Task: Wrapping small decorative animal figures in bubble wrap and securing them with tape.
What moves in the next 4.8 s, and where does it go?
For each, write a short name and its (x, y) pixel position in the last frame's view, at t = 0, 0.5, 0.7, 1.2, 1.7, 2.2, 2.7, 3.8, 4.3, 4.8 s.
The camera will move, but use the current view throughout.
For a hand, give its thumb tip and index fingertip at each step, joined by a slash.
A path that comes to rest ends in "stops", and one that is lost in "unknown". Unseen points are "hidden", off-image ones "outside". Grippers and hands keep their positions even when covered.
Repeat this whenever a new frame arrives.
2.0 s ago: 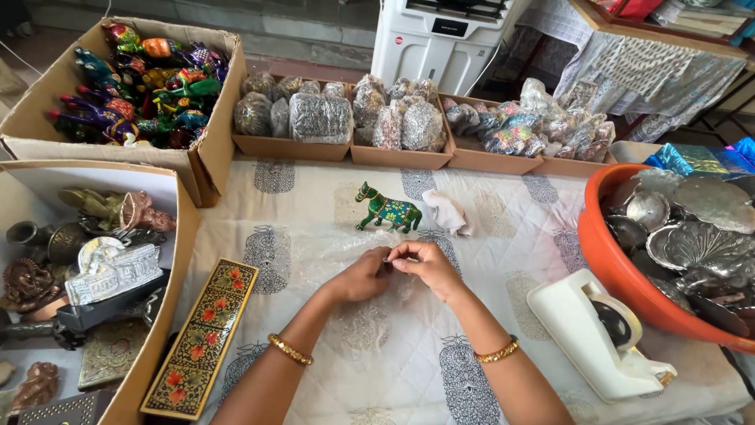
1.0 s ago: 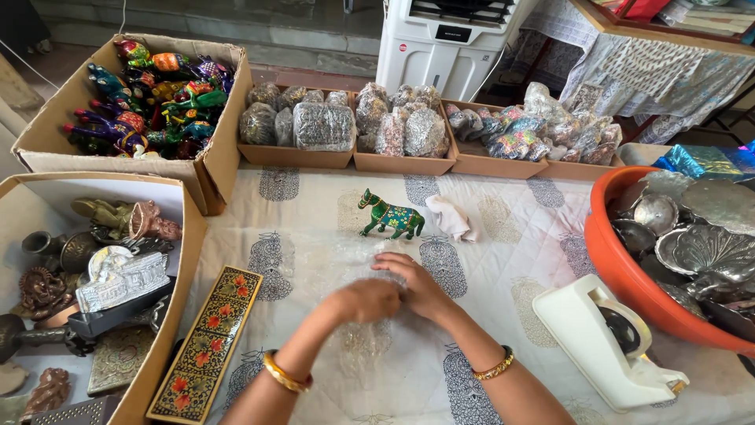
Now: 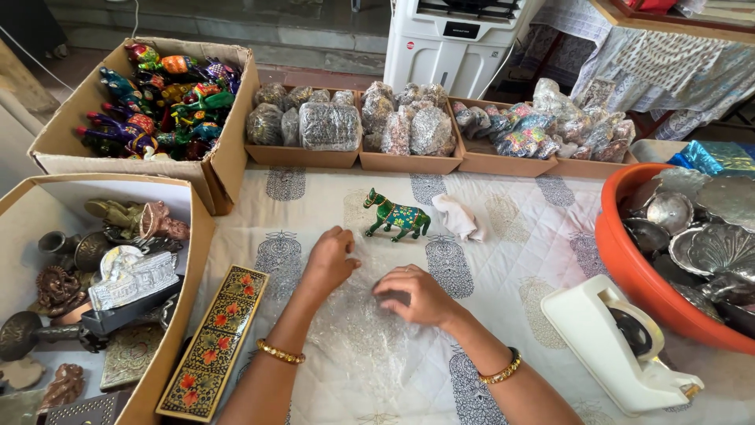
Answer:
clear bubble wrap sheet: (363, 319) (375, 316) (377, 324) (376, 328) (377, 329) (380, 327) (373, 324) (374, 324) (375, 322) (358, 319)
left hand: (358, 261)/(348, 250) (367, 253)/(353, 249) (376, 259)/(362, 255) (380, 266)/(372, 260) (388, 265)/(373, 257) (382, 259)/(367, 255) (380, 259)/(370, 256) (373, 260)/(367, 257) (373, 258)/(365, 255) (329, 228)/(318, 227)
right hand: (384, 312)/(374, 299) (398, 264)/(398, 247) (393, 271)/(390, 255) (391, 272)/(393, 266) (399, 267)/(406, 265) (409, 261)/(414, 260) (412, 268)/(407, 255) (418, 267)/(415, 258) (427, 256)/(434, 250) (376, 346)/(354, 307)

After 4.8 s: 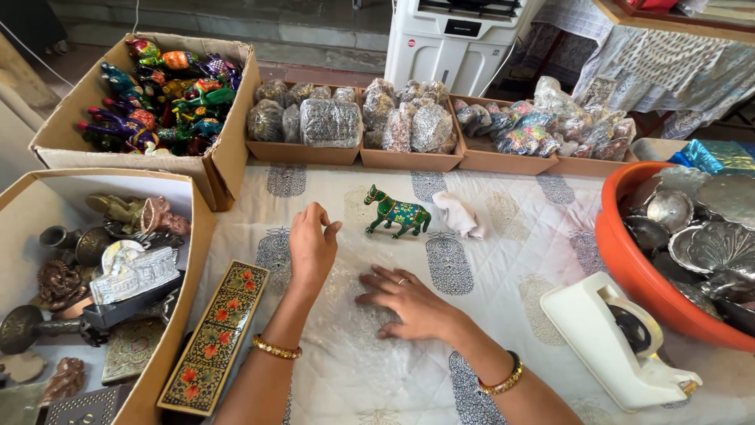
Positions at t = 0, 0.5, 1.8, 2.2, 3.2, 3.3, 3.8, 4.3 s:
green painted cow figurine: (400, 213) (400, 213) (400, 213) (400, 213) (400, 213) (400, 213) (416, 191) (380, 271)
clear bubble wrap sheet: (363, 313) (365, 310) (362, 316) (362, 316) (365, 300) (370, 301) (376, 285) (375, 299)
left hand: (335, 223)/(324, 222) (344, 216)/(352, 225) (400, 261)/(390, 229) (385, 263)/(398, 242) (412, 334)/(425, 270) (415, 334)/(427, 267) (405, 336)/(418, 274) (341, 219)/(358, 214)
right hand: (381, 340)/(359, 301) (389, 292)/(381, 275) (403, 268)/(399, 252) (467, 235)/(465, 237) (580, 357)/(575, 335) (477, 294)/(475, 275) (411, 205)/(429, 183) (385, 288)/(372, 256)

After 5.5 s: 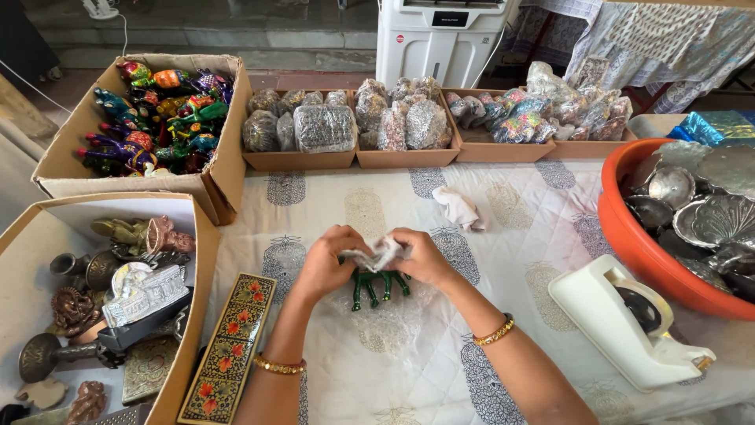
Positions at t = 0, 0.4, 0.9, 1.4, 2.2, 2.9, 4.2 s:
green painted cow figurine: (376, 275) (374, 278) (370, 282) (372, 276) (368, 274) (361, 282) (370, 278)
clear bubble wrap sheet: (380, 289) (379, 297) (376, 304) (375, 301) (370, 298) (368, 301) (382, 291)
left hand: (355, 266)/(371, 251) (358, 293)/(364, 264) (350, 287)/(359, 282) (354, 284)/(376, 259) (358, 246)/(360, 238) (360, 241)/(362, 236) (357, 300)/(370, 252)
right hand: (385, 268)/(378, 245) (392, 274)/(383, 273) (398, 291)/(381, 292) (400, 274)/(391, 274) (370, 289)/(372, 276) (372, 282)/(366, 262) (396, 283)/(391, 283)

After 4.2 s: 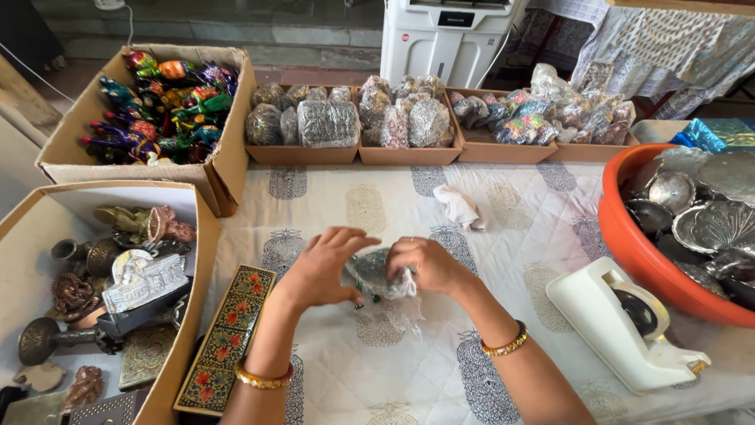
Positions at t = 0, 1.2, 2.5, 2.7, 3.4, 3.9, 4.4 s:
clear bubble wrap sheet: (385, 283) (385, 282) (380, 278) (380, 278) (372, 282) (361, 286) (382, 276)
left hand: (360, 291)/(374, 244) (378, 310)/(382, 302) (376, 313)/(371, 296) (373, 311)/(369, 300) (344, 302)/(350, 300) (297, 286)/(315, 261) (350, 308)/(369, 296)
right hand: (399, 277)/(394, 276) (418, 304)/(419, 300) (399, 277)/(402, 271) (394, 288)/(392, 268) (398, 295)/(391, 288) (410, 284)/(397, 278) (415, 285)/(401, 280)

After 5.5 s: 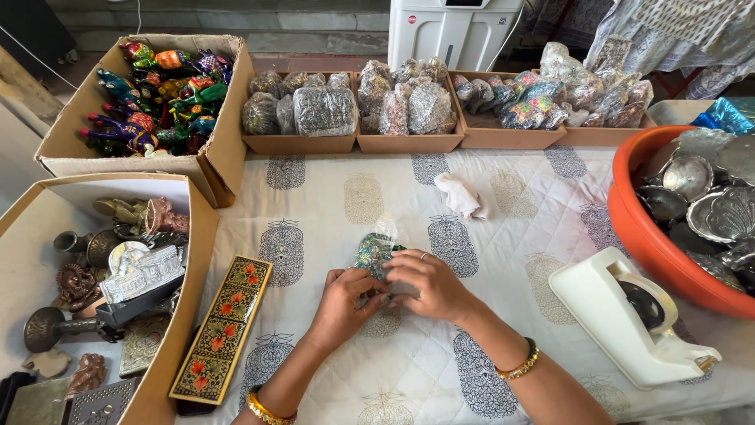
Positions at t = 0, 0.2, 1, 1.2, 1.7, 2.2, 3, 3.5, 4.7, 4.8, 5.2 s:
left hand: (384, 300)/(383, 292) (382, 296)/(380, 289) (382, 299)/(382, 292) (378, 304)/(380, 299) (377, 305)/(378, 300) (373, 309)/(376, 300) (374, 306)/(378, 299) (381, 291)/(379, 291) (379, 308)/(373, 309) (381, 315)/(375, 314) (376, 318)/(373, 312)
right hand: (393, 303)/(391, 279) (390, 300)/(394, 281) (394, 283)/(399, 283) (403, 268)/(405, 272) (383, 289)/(389, 289) (374, 296)/(380, 297) (375, 272)/(380, 275) (378, 276)/(381, 271) (394, 265)/(394, 262) (384, 274)/(386, 271) (367, 311)/(362, 309)

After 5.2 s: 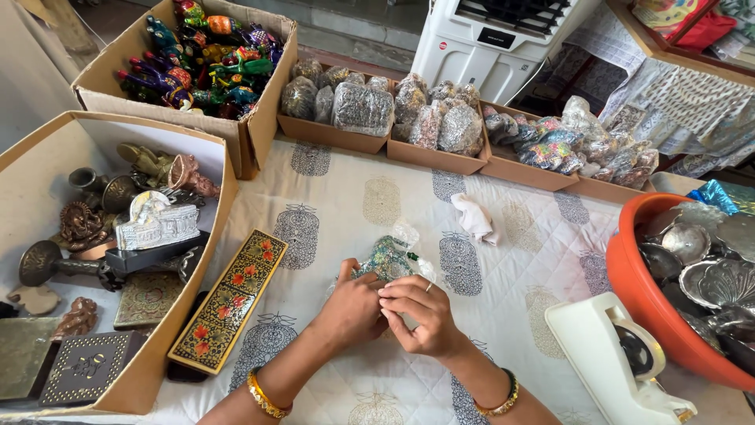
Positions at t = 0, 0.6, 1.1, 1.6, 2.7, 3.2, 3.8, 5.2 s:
left hand: (385, 317)/(383, 309) (388, 304)/(391, 284) (394, 302)/(395, 295) (396, 308)/(396, 301) (377, 308)/(392, 295) (386, 303)/(390, 298) (364, 269)/(377, 261) (384, 268)/(392, 259)
right hand: (388, 306)/(385, 303) (417, 286)/(413, 261) (429, 291)/(425, 285) (410, 299)/(411, 296) (411, 302)/(418, 298) (411, 303)/(414, 295) (411, 282)/(418, 284) (401, 297)/(396, 289)

